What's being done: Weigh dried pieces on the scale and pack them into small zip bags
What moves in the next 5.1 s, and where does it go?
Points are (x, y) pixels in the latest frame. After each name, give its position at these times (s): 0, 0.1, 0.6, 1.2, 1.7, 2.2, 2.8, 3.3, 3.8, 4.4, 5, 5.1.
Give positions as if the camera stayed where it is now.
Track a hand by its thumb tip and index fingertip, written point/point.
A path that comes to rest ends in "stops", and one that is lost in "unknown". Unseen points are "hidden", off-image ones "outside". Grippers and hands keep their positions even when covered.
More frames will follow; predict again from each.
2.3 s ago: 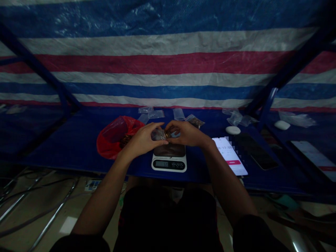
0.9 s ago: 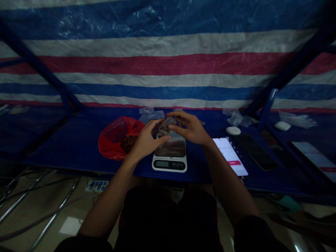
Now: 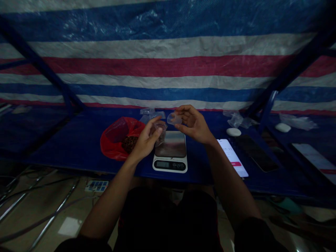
small clear zip bag of dried pieces: (160, 132) (155, 131) (153, 123) (155, 123) (159, 120) stops
small clear plastic measuring scoop: (174, 120) (172, 127) (172, 140) stops
left hand: (161, 128)/(161, 117) (148, 119)/(152, 110) (154, 112)/(151, 116) (155, 117)/(157, 112) (139, 147)/(146, 140) (137, 142)/(141, 141) (168, 135)/(172, 136) (172, 137)/(175, 139) (177, 137)/(180, 136) (175, 139)/(178, 137) (137, 148)/(142, 144) (140, 147)/(144, 144)
right hand: (172, 128)/(173, 113) (172, 134)/(167, 121) (167, 136)/(168, 130) (168, 132)/(168, 130) (171, 127)/(169, 128) (172, 126)/(171, 128) stops

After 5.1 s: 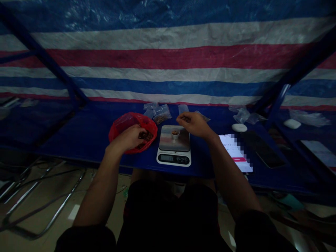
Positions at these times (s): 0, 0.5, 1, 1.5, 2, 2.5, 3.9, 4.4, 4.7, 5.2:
left hand: (143, 141)/(147, 138) (148, 134)/(149, 135) (176, 130)/(179, 130) (177, 132)/(181, 131) (168, 134)/(169, 136) (170, 119)/(175, 120) (150, 131)/(150, 132) (143, 136)/(142, 140) (149, 134)/(145, 138) (170, 127)/(170, 125)

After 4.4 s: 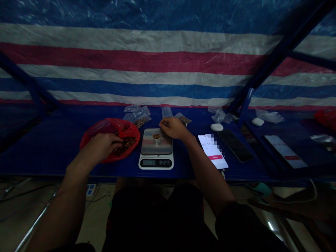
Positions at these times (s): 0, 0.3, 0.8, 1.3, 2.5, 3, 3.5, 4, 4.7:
left hand: (123, 142)/(124, 146) (129, 140)/(127, 144) (149, 131)/(151, 129) (161, 136)/(166, 132) (153, 131)/(155, 128) (124, 146)/(127, 143) (129, 141)/(132, 142) (158, 135)/(161, 135) (152, 146)/(153, 147)
right hand: (160, 125)/(159, 128) (160, 125)/(159, 127) (160, 125)/(160, 128) (161, 125)/(160, 128) (160, 132)/(159, 129) (157, 128)/(155, 129) (155, 125)/(156, 130) stops

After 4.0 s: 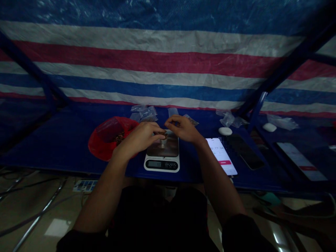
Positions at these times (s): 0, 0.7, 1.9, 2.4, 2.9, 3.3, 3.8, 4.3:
small clear zip bag of dried pieces: (149, 115) (149, 115) (151, 114) (152, 114) (144, 120) (152, 127) stops
small clear plastic measuring scoop: (163, 141) (163, 141) (163, 141) (163, 141) (164, 138) (168, 125) (166, 127) (160, 125)
portion of brown dried pieces: (164, 136) (164, 136) (164, 136) (164, 136) (164, 135) (167, 123) (161, 127) hidden
left hand: (165, 136)/(169, 136) (159, 147)/(159, 148) (156, 120)/(158, 114) (157, 122)/(157, 116) (151, 117)/(148, 104) (160, 134)/(160, 117) stops
right hand: (165, 124)/(164, 127) (165, 124)/(165, 127) (168, 124)/(165, 127) (170, 129)/(165, 128) (164, 143)/(161, 135) (166, 130)/(163, 121) (162, 131)/(160, 125) (156, 128)/(154, 122)

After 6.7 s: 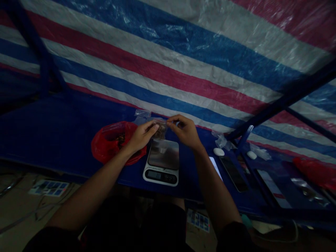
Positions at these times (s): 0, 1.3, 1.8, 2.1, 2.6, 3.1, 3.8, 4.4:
left hand: (160, 126)/(163, 122) (171, 124)/(168, 124) (171, 125)/(168, 125) (169, 126)/(167, 126) (166, 125)/(165, 124) (166, 126)/(165, 126) unknown
right hand: (165, 124)/(165, 124) (172, 126)/(170, 127) (170, 127)/(169, 128) (169, 128)/(169, 130) (170, 126)/(168, 128) (167, 128)/(166, 128) (170, 126)/(169, 126) (169, 126)/(168, 126)

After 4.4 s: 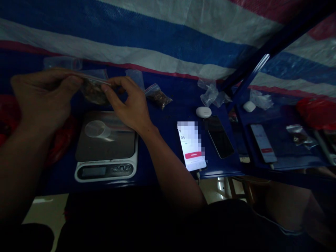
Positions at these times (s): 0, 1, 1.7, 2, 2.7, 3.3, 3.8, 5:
small clear zip bag of dried pieces: (95, 90) (95, 94) (106, 86) (112, 101) stops
left hand: (78, 79)/(83, 76) (86, 81)/(86, 75) (87, 85)/(78, 68) outside/(16, 82) (3, 127)/(12, 126) (24, 126)/(40, 125) (48, 136)/(55, 120) (59, 134)/(84, 133)
right hand: (102, 86)/(103, 86) (101, 85)/(104, 94) (115, 78)/(115, 79) (105, 91)/(113, 99) (107, 85)/(116, 100) (135, 81)/(135, 77) (132, 83)/(133, 81) (126, 84)/(127, 83)

